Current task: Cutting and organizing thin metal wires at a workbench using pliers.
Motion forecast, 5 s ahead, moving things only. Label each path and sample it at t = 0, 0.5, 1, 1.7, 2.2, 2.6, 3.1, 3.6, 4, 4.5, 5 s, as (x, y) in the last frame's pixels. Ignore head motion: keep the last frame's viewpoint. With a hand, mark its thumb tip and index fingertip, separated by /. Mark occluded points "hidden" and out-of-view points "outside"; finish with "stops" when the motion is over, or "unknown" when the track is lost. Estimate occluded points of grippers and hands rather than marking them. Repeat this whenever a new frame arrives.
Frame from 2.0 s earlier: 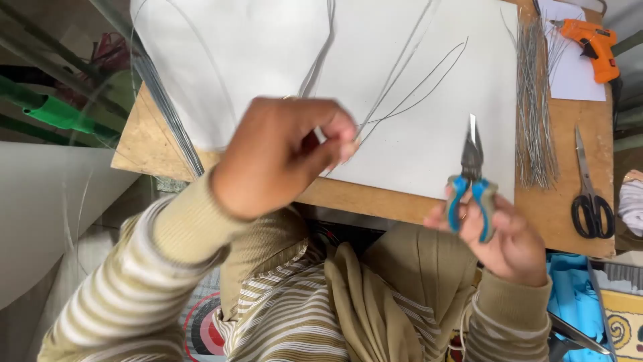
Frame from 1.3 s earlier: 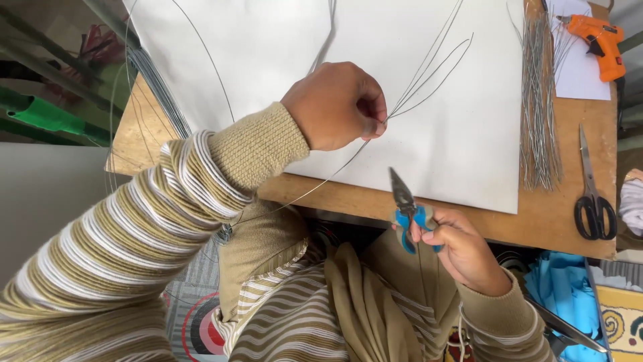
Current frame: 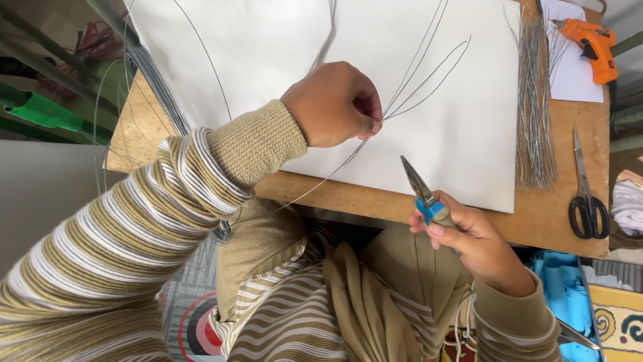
blue and grey needle-nose pliers: (428, 203) (430, 194) (412, 192) (372, 178) (372, 175) (378, 174) (382, 166) (382, 150) (384, 163) (397, 181) (465, 139)
thin curved wire piece: (414, 62) (412, 61) (427, 63) (427, 65) (426, 65) (420, 60) (422, 60) (403, 56) (402, 59) (402, 62) (411, 49)
thin measuring wire piece: (413, 74) (409, 73) (425, 75) (421, 79) (420, 79) (409, 78) (410, 79) (395, 76) (389, 85) (384, 93) (392, 76)
long wire strand from coil: (321, 182) (321, 180) (325, 184) (315, 197) (317, 196) (320, 191) (321, 186) (321, 174) (312, 181) stops
left hand: (373, 127)/(371, 134) (371, 123)/(370, 131) (380, 131)/(380, 136) (379, 139)/(375, 145) (373, 140)/(373, 143) (370, 133)/(372, 140) (366, 117)/(374, 131) (377, 108)/(376, 112) (362, 90)/(364, 94) (344, 111)/(344, 112) (346, 97)/(348, 95)
right hand: (429, 228)/(414, 224) (437, 209)/(444, 224) (437, 211)/(418, 231) (402, 190)/(400, 227) (398, 182)/(399, 221) (397, 181)/(405, 215) (377, 191)/(372, 179) (378, 167)/(398, 164) (383, 184)/(382, 188) (393, 204)/(393, 214) (456, 153)/(484, 143)

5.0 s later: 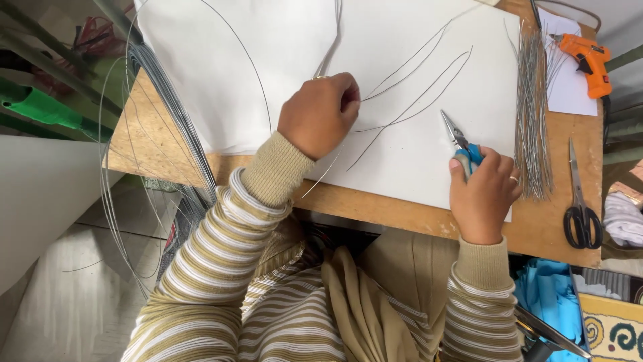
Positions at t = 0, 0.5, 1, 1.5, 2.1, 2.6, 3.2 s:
thin curved wire piece: (414, 58) (414, 70) (387, 89) stops
thin measuring wire piece: (396, 84) (388, 94) (189, 148) (161, 200) (59, 184) (151, 178) (321, 167)
long wire strand from coil: (316, 182) (325, 202) (299, 217) (299, 219) (299, 211) (306, 220) (317, 236)
left hand: (350, 104)/(352, 102) (359, 117)/(358, 116) (225, 138)/(229, 145) (152, 219)/(154, 222) (112, 247)/(112, 242) unknown
right hand: (455, 162)/(483, 153) (335, 203)/(331, 187) (350, 201)/(345, 204) (361, 206)/(358, 209) (356, 183)/(355, 189) (341, 183)/(339, 185) (305, 254)/(294, 274)

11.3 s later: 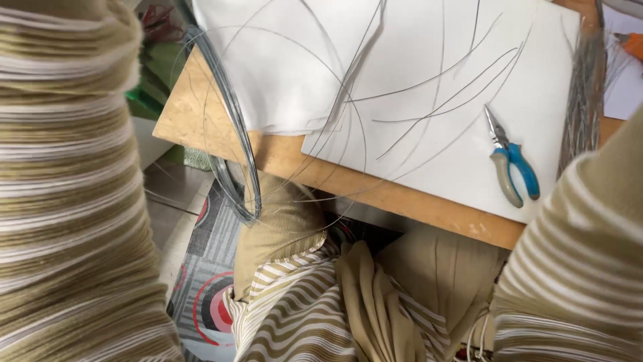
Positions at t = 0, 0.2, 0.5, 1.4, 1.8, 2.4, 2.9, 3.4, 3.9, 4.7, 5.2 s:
thin measuring wire piece: hidden hidden hidden (137, 28) (187, 62) (238, 12) (231, 14) (124, 51) (384, 170) (461, 110) (503, 87)
long wire strand from coil: hidden hidden hidden (485, 166) (483, 166) (418, 156) (371, 59) (443, 224) (449, 258) (402, 269) (372, 275)

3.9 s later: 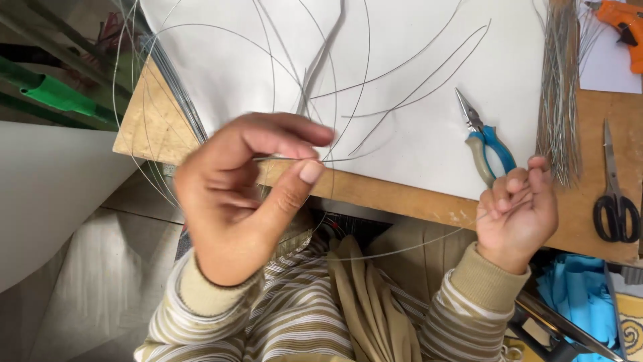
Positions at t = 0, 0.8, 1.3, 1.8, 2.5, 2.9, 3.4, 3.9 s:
thin measuring wire piece: (327, 161) (426, 90) (463, 61) (471, 97) (463, 84) (465, 103) (468, 96) (470, 90)
long wire strand from coil: (422, 244) (382, 259) (351, 268) (361, 240) (342, 262) (342, 269) (349, 264) (398, 222)
left hand: (317, 159)/(308, 158) (418, 94)/(421, 99) (445, 80)/(452, 85) (462, 83)/(460, 93) (453, 92)/(447, 100) (450, 120)/(445, 125) (455, 117)/(436, 132) (459, 107)/(443, 124)
right hand: (533, 171)/(533, 166) (424, 218)/(417, 210) (356, 236)/(352, 235) (487, 103)/(478, 99) (480, 71)/(465, 89) (491, 81)/(477, 91) (474, 90)/(477, 91) (470, 89)/(475, 87)

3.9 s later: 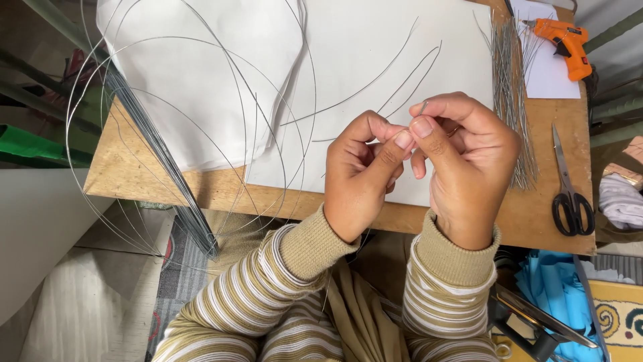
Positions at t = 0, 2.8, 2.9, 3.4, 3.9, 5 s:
blue and grey needle-nose pliers: (444, 148) (444, 148) (444, 148) (444, 148) (444, 148) (428, 179)
thin measuring wire piece: (416, 119) (472, 99) (475, 98) (472, 97) (406, 85) (362, 83)
long wire strand from coil: (364, 244) (344, 243) (343, 248) (351, 245) (331, 239) (328, 235)
left hand: (407, 135)/(396, 150) (393, 202)/(400, 192) (397, 210)/(402, 200) (404, 200)/(406, 194) (383, 171)/(381, 169) (365, 160)/(362, 161)

